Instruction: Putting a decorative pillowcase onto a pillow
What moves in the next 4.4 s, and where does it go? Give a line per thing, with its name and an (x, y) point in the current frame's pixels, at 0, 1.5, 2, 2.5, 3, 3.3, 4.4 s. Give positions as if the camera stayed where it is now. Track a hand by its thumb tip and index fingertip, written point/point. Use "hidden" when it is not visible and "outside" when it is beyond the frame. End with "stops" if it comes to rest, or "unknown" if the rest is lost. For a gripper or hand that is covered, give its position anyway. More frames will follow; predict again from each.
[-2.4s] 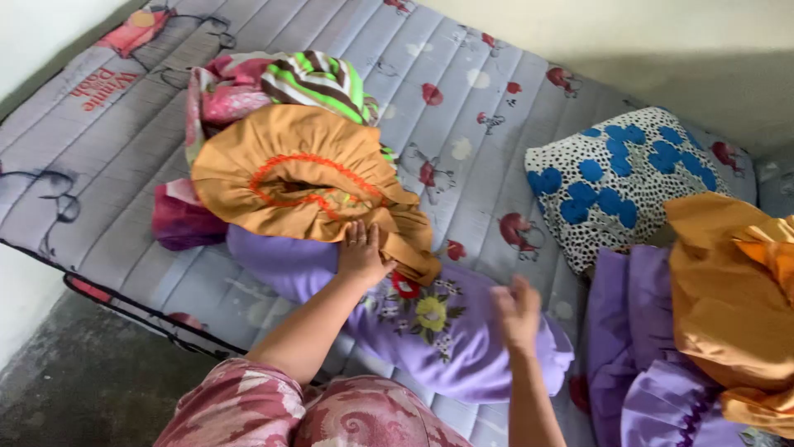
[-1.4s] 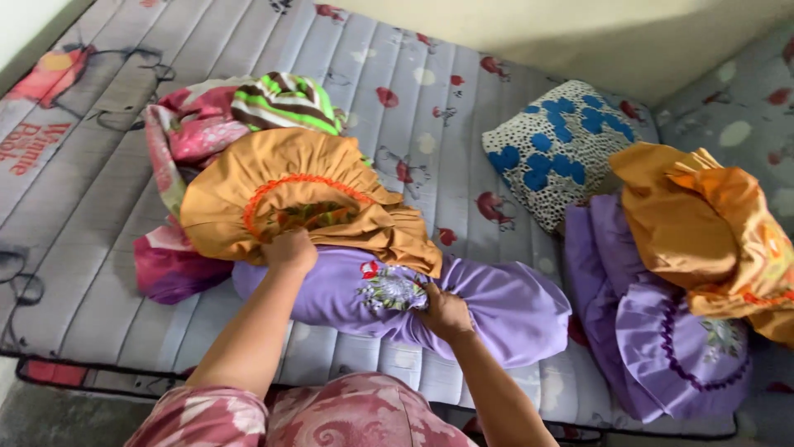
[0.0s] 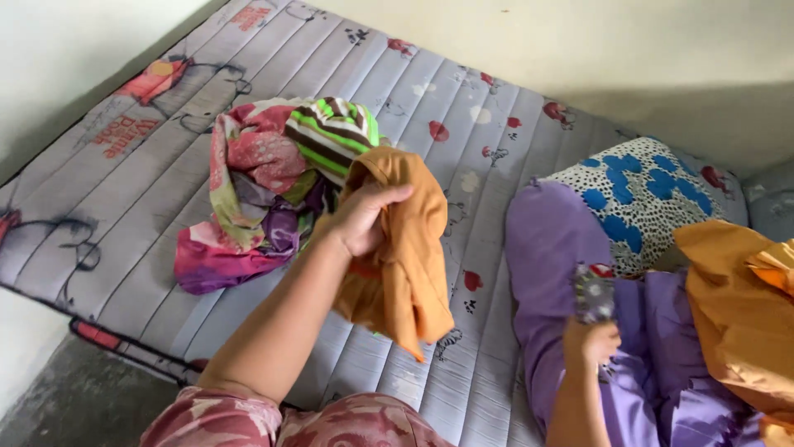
orange ruffled embroidered pillowcase: (397, 248) (545, 228) (466, 278) (529, 310) (462, 281) (422, 207) (426, 183)
purple embroidered bolster: (564, 304) (566, 382) stops
spotted pillow with blue flowers: (639, 199) (639, 199) (639, 199) (639, 199) (639, 199) (639, 199) (618, 193)
left hand: (405, 187)/(419, 181) (514, 204)/(542, 213) (470, 213)/(483, 219) (448, 262)/(452, 225) (372, 221)/(387, 212) (365, 161)/(341, 134) (399, 310)/(397, 258)
right hand: (572, 312)/(610, 329) (646, 204)/(616, 175) (553, 247)/(547, 228) (712, 302)/(702, 283) (616, 228)/(617, 229) (509, 179)/(526, 146) (584, 248)/(608, 246)

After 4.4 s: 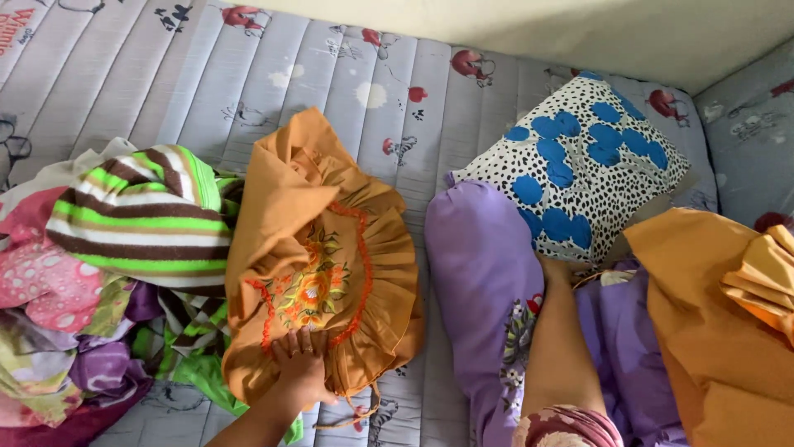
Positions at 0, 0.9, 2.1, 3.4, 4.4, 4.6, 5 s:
spotted pillow with blue flowers: (573, 168) (531, 176) (489, 405) outside outside outside outside
left hand: (332, 405)/(319, 328) (339, 403)/(321, 331) outside (350, 364)/(348, 367) (463, 396)/(450, 398) (468, 338)/(463, 338) (349, 354)/(348, 341)
right hand: (543, 244)/(570, 235) (685, 189)/(715, 135) (702, 411)/(707, 378) (486, 318)/(494, 308) (548, 382)/(559, 315) (424, 396)/(481, 330) (579, 386)/(603, 363)

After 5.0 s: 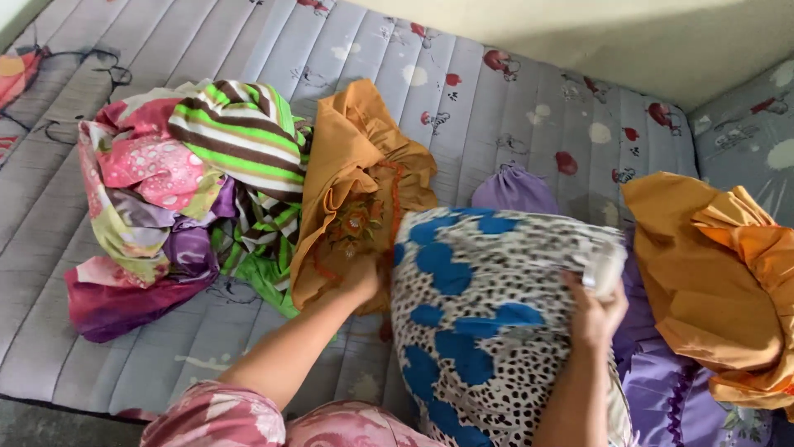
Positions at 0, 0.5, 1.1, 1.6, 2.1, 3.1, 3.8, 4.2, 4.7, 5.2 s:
orange ruffled embroidered pillowcase: (357, 192) (356, 196) (369, 189) (378, 185) (369, 179) (369, 175) (377, 198) (373, 244) (320, 234) (315, 234)
spotted pillow with blue flowers: (502, 323) (517, 321) (517, 325) (525, 328) (513, 321) (493, 328) (484, 369) (485, 375) (400, 390) (369, 373)
left hand: (383, 268)/(382, 259) (357, 284)/(358, 279) (384, 230)/(366, 207) (338, 147)/(348, 155) (398, 243)/(408, 222) (379, 241)/(363, 211) (415, 233)/(407, 248) (397, 280)/(395, 276) (317, 310)/(307, 277) (319, 317)/(272, 285)
right hand: (565, 277)/(584, 261) (606, 283)/(622, 269) (601, 306)/(616, 287) (621, 339)/(642, 311) (603, 319)/(612, 298) (551, 309)/(571, 283) (447, 300)/(486, 288) (381, 270)/(394, 263) (399, 322)/(399, 289) (406, 329)/(413, 330)

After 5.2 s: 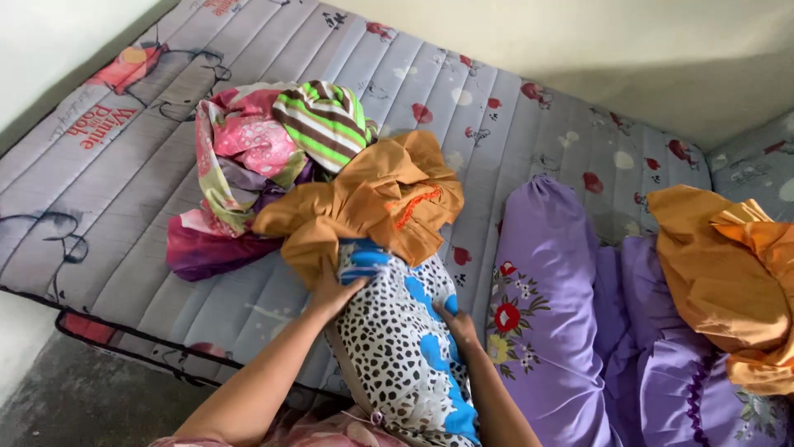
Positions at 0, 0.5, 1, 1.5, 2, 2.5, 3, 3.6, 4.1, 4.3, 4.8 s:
orange ruffled embroidered pillowcase: (372, 205) (409, 165) (410, 180) (412, 180) (408, 175) (418, 165) (418, 162) (420, 159) (427, 175) stops
spotted pillow with blue flowers: (403, 341) (426, 311) (426, 327) (462, 297) (481, 247) (491, 215) (504, 207) (500, 207) (482, 244) stops
left hand: (368, 279)/(325, 251) (396, 245)/(392, 218) (410, 264)/(397, 237) (447, 233)/(453, 222) (450, 196)/(449, 188) (430, 161)/(425, 162) (457, 193)/(452, 190) (472, 185)/(470, 183) (498, 228)/(492, 226) (491, 226)/(489, 219) (423, 210)/(415, 199)
right hand: (438, 308)/(442, 314) (469, 291)/(471, 289) (473, 300)/(487, 304) (498, 255)/(524, 245) (483, 223)/(519, 214) (479, 243)/(483, 223) (463, 253)/(461, 219) (461, 252)/(462, 219) (464, 237)/(469, 221) (491, 226)/(490, 217) (502, 221)/(500, 213)

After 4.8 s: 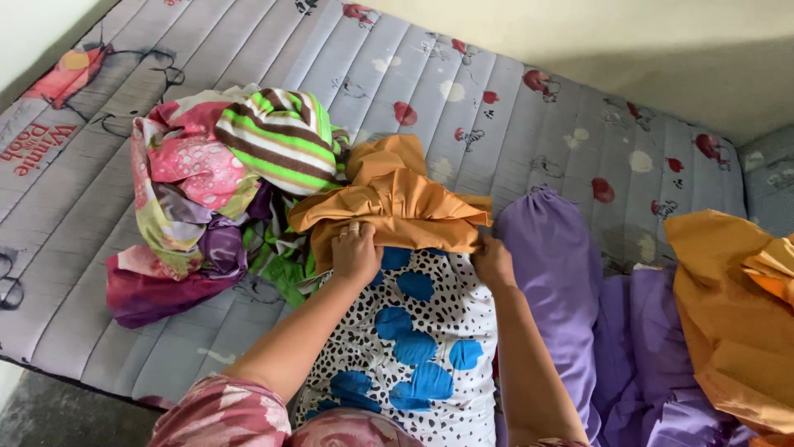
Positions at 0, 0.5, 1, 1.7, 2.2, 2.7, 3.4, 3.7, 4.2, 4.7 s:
orange ruffled embroidered pillowcase: (391, 205) (399, 219) (408, 220) (414, 214) (414, 210) (420, 222) (418, 221) (421, 226) (420, 229) (430, 231)
spotted pillow with blue flowers: (407, 341) (407, 341) (396, 362) (405, 366) stops
left hand: (381, 244)/(372, 232) (391, 292)/(386, 284) (374, 287)/(334, 245) (449, 356)/(454, 301) (446, 346)/(451, 292) (446, 347)/(447, 291) (430, 338)/(412, 276) (428, 338)/(409, 276) (390, 292)/(364, 267) (380, 263)/(359, 236)
right hand: (477, 248)/(476, 237) (496, 272)/(494, 268) (467, 320)/(472, 307) (484, 277)/(492, 256) (492, 267)/(500, 257) (483, 303)/(483, 302) (421, 266)/(429, 266) (408, 290)/(406, 286) (454, 288)/(477, 264) (497, 292)/(507, 280)

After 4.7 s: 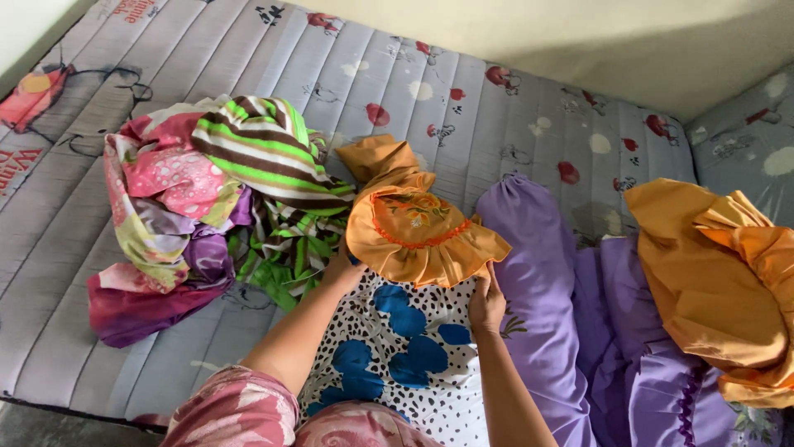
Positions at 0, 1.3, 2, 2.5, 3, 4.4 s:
orange ruffled embroidered pillowcase: (416, 221) (402, 207) (438, 187) (437, 177) (435, 185) (443, 180)
spotted pillow with blue flowers: (399, 348) (402, 339) (411, 316) (421, 315) (416, 319) (416, 319)
left hand: (370, 257)/(348, 232) (370, 285)/(369, 272) (391, 251)/(373, 227) (477, 220)/(487, 208) (488, 238)/(502, 220) (464, 285)/(458, 244)
right hand: (483, 273)/(490, 262) (498, 256)/(485, 262) (486, 269)/(504, 256) (474, 250)/(483, 235) (508, 231)/(512, 233) (481, 220)/(483, 206)

